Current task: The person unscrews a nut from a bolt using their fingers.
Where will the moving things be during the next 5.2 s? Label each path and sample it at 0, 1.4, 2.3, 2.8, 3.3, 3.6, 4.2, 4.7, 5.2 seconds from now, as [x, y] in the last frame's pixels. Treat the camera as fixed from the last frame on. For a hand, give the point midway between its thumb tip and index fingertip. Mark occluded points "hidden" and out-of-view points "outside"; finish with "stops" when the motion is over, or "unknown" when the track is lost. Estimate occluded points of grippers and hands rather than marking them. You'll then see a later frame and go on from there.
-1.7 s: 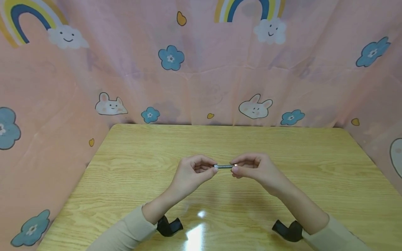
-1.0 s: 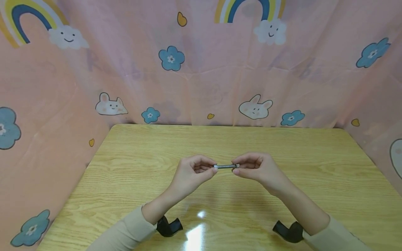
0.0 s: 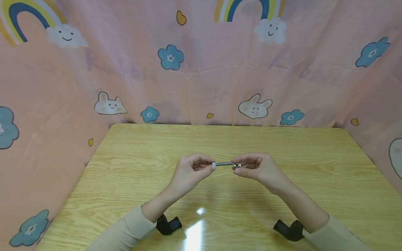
silver hex bolt: [222, 164] [219, 162] [219, 164] [219, 167] [217, 169] [217, 169] [216, 173] stops
silver hex nut: [237, 166] [238, 164] [234, 165] [234, 165] [233, 167] [231, 169] [233, 171] stops
left hand: [221, 164] [218, 162] [220, 164] [219, 165] [218, 167] [218, 168] [218, 171] [216, 173] [215, 174]
right hand: [240, 166] [240, 164] [237, 165] [237, 165] [236, 166] [235, 169] [235, 172] stops

